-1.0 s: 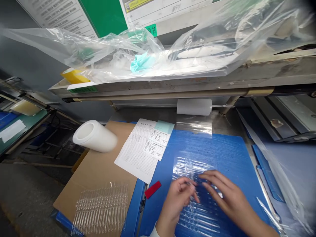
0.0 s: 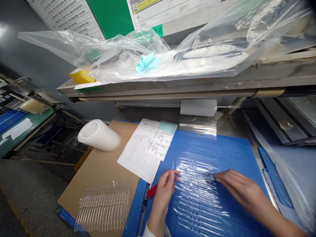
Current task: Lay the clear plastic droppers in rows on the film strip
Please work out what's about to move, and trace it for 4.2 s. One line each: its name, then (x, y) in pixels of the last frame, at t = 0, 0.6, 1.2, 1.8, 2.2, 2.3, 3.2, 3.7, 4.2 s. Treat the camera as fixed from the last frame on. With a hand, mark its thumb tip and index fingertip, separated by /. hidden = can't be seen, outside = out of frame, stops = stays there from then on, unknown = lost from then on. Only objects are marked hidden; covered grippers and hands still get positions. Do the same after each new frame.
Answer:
clear plastic dropper: (197, 175) (197, 161) (197, 159) (197, 159) (197, 159) (197, 159) hidden hidden hidden
clear plastic dropper: (173, 170) (172, 170) (190, 176) (197, 184) (193, 176) (190, 174) (197, 157) (195, 154) (195, 154)
left hand: (176, 172)/(182, 176) (174, 170)/(179, 175) (192, 179)/(197, 184) (193, 185)/(195, 188) (188, 169)/(189, 169) (190, 167)/(189, 168) (193, 167)/(199, 161) (197, 169)/(194, 157) (199, 170)/(194, 156)
right hand: (220, 182)/(214, 180) (213, 164)/(212, 164) (205, 176)/(196, 170) (208, 181)/(201, 179) (203, 184)/(200, 176) (200, 185)/(197, 180) (212, 159)/(207, 159) (214, 165)/(211, 162) outside

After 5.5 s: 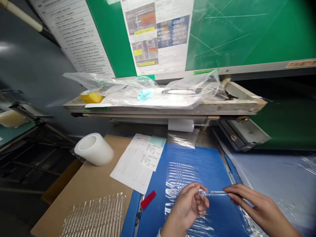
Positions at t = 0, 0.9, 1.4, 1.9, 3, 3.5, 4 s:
yellow craft knife: hidden hidden hidden hidden (203, 170) (168, 159) (210, 171)
clear plastic dropper: (213, 194) (184, 163) (182, 162) (182, 163) hidden hidden hidden
left hand: (204, 187)/(206, 191) (174, 177)/(178, 176) (177, 174)/(179, 169) (182, 174)/(181, 164) (185, 176)/(178, 164) (178, 176)/(174, 169) (177, 179)/(175, 169)
right hand: (229, 198)/(224, 195) (195, 165)/(194, 167) (193, 164)/(193, 166) (191, 165)/(193, 166) (210, 174)/(208, 173) (172, 163)/(173, 160) (219, 177)/(221, 174)

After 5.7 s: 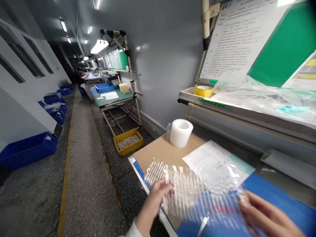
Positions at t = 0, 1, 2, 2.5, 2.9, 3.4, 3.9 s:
clear film strip with droppers: (202, 201) (172, 185) (180, 175) (174, 166) (171, 162) (158, 166) (156, 159)
stack of filmed dropper sheets: (160, 176) (160, 176) (166, 180) (166, 171) (166, 166) (157, 168) (156, 160)
left hand: (173, 183)/(172, 185) (153, 168)/(151, 166) (175, 160)/(168, 156) unknown
right hand: (237, 199)/(240, 216) (188, 198)/(191, 213) unknown

